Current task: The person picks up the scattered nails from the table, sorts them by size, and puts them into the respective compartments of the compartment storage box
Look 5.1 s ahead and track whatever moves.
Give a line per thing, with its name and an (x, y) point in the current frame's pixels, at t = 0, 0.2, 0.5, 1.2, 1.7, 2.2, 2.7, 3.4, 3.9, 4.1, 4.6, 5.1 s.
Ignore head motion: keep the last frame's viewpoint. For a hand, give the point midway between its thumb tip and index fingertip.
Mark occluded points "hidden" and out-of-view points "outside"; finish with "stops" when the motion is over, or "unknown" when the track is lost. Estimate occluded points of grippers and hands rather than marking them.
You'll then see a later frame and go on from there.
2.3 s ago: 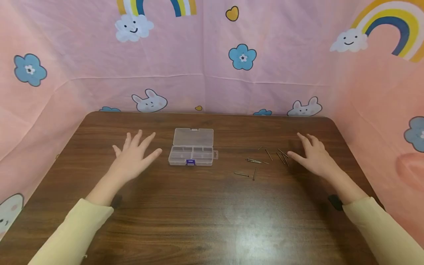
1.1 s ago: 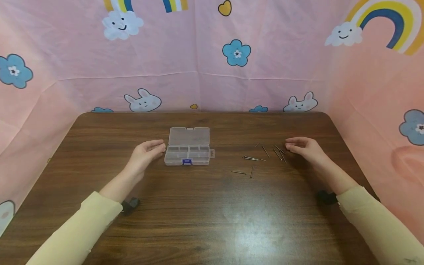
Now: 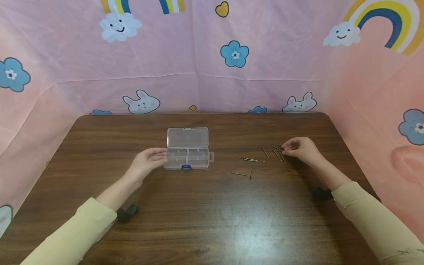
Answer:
metal nail: (278, 149) (278, 148) (278, 149) (268, 138) (247, 136) (224, 137) (204, 143) (195, 152) (195, 155) stops
right hand: (276, 151) (276, 151) (275, 151) (265, 141) (245, 139) (222, 139) (203, 143) (192, 153) (192, 154) (192, 154) (203, 146) (223, 142)

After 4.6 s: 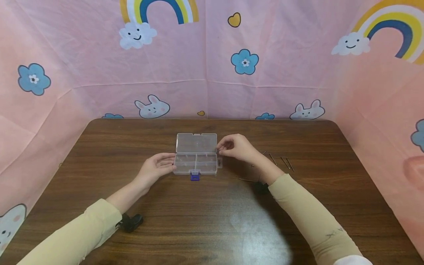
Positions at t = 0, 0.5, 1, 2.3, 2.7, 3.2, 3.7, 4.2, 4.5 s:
metal nail: (290, 164) (290, 164) (290, 164) (290, 164) (290, 164) (290, 164) (289, 162) (283, 157) (274, 153)
right hand: (212, 151) (231, 147) (253, 146) (284, 159) (284, 163) (284, 163) (285, 162) (278, 157) (269, 153)

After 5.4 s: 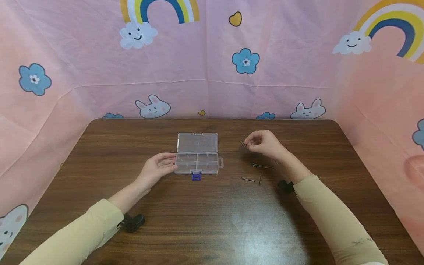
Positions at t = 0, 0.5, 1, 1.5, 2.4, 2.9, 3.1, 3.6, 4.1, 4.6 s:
metal nail: (246, 146) (227, 147) (212, 152) (207, 156) (207, 159) stops
right hand: (240, 146) (222, 147) (208, 152) (202, 156) (205, 155) (221, 150) (228, 148) (249, 146) (266, 147) (276, 153)

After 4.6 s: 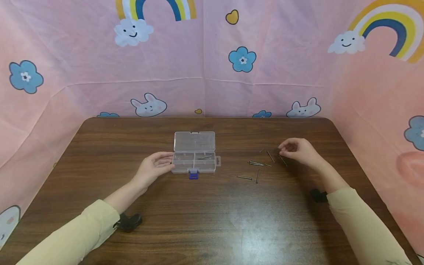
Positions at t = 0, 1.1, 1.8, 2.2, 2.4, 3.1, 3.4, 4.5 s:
metal nail: (283, 160) (282, 159) (281, 158) (278, 157) (275, 154) (255, 148) (245, 146) (214, 146)
right hand: (273, 151) (276, 159) (277, 159) (273, 158) (270, 154) (250, 148) (240, 146) (210, 148)

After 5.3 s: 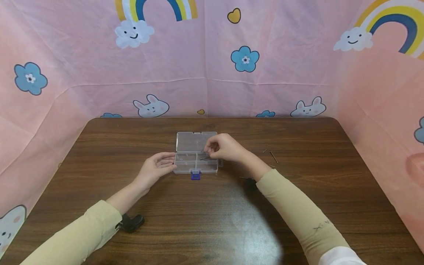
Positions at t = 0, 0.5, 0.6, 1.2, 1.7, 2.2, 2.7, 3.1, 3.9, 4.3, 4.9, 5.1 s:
right hand: (202, 153) (200, 154) (200, 154) (204, 151) (217, 146) (231, 144) (245, 145) (255, 148) (267, 152) stops

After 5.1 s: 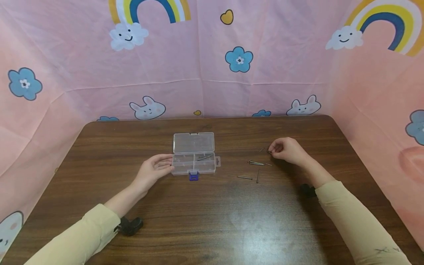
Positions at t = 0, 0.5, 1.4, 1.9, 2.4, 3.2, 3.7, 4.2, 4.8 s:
metal nail: (270, 155) (267, 151) (243, 147) (225, 148) (211, 152) (202, 156) stops
right hand: (265, 153) (261, 150) (236, 146) (219, 147) (206, 152) (195, 156) (195, 157) (195, 156) (203, 152)

